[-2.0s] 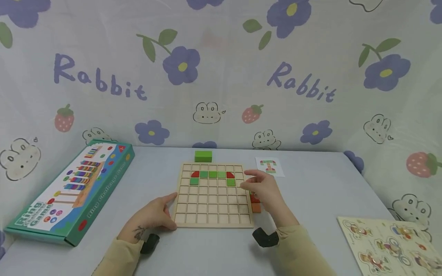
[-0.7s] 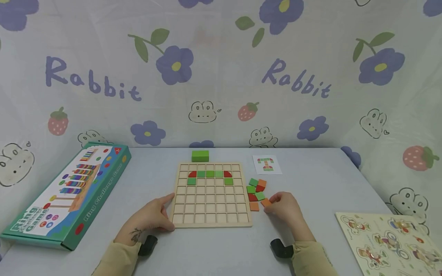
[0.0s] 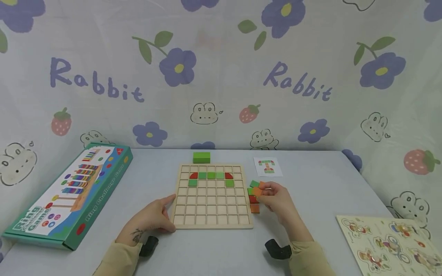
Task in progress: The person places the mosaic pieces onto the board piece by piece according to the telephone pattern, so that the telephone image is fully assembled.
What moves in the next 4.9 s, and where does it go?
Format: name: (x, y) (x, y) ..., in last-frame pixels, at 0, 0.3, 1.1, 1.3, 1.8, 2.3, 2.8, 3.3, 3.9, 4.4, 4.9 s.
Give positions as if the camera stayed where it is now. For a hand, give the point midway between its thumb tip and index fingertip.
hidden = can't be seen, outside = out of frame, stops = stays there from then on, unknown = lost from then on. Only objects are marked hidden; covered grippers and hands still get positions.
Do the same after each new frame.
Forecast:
orange square tile: (257, 192) (229, 186) (212, 183) stops
orange square tile: (262, 184) (262, 184) (262, 184) (262, 184) (262, 184) (262, 184) (262, 184) (263, 185) (265, 185) (264, 175) (241, 173)
right hand: (258, 189) (234, 182) (217, 176) (217, 177) (217, 178) (232, 163) (266, 170) (266, 181) (267, 183) (264, 172) (242, 168)

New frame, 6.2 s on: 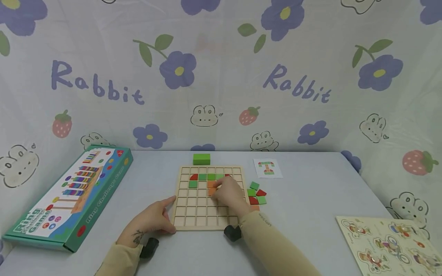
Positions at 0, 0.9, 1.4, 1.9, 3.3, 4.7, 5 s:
orange square tile: (256, 208) (256, 208) (255, 209) (255, 209) (212, 200) stops
right hand: (217, 187) (248, 181) (258, 202) (259, 204) (219, 195) (260, 182) (261, 187)

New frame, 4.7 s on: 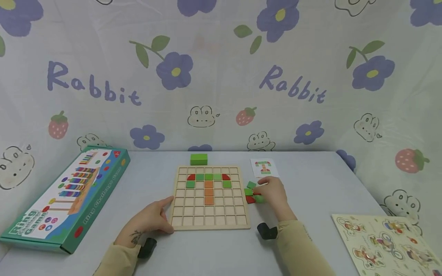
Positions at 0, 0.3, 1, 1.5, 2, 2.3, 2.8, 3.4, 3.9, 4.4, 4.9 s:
red quarter-circle tile: (258, 192) (257, 192) (256, 192) (254, 173) (230, 181) (222, 190) (218, 200) stops
right hand: (257, 182) (258, 186) (259, 189) (252, 170) (234, 178) (228, 184) (223, 194) (224, 193) (248, 181) (253, 194) (252, 196)

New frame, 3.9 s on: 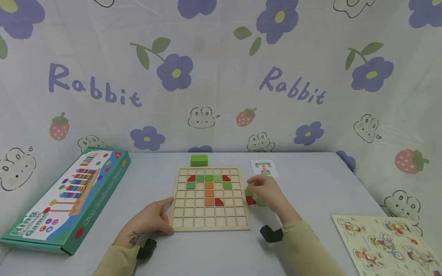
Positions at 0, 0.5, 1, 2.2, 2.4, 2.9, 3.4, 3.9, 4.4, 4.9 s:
red quarter-circle tile: (251, 201) (250, 201) (249, 200) (202, 194) (199, 200) stops
right hand: (248, 182) (253, 195) (252, 197) (209, 187) (205, 192) (206, 195) (207, 189) (248, 183) (264, 193) (264, 197)

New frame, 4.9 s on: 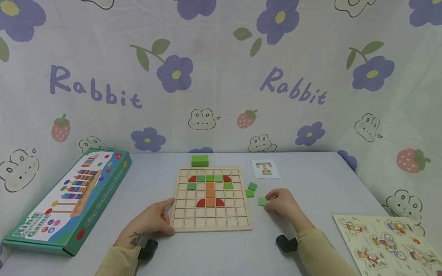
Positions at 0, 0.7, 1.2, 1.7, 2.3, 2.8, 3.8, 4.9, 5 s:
light green square tile: (263, 202) (233, 203) (223, 210) stops
green square tile: (253, 186) (253, 186) (253, 186) (253, 186) (253, 186) (253, 186) (233, 186) (212, 210) (211, 210)
right hand: (265, 198) (237, 198) (229, 205) (227, 205) (254, 182) (258, 184) (237, 183) (218, 203) (218, 204)

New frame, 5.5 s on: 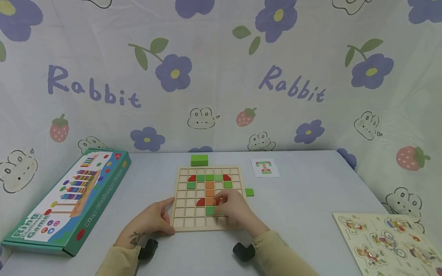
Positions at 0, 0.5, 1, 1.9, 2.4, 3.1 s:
lime green square tile: (249, 192) (250, 192) (250, 192) (244, 180) (216, 192) (203, 210)
right hand: (218, 199) (245, 180) (252, 188) (247, 177) (221, 188) (208, 205)

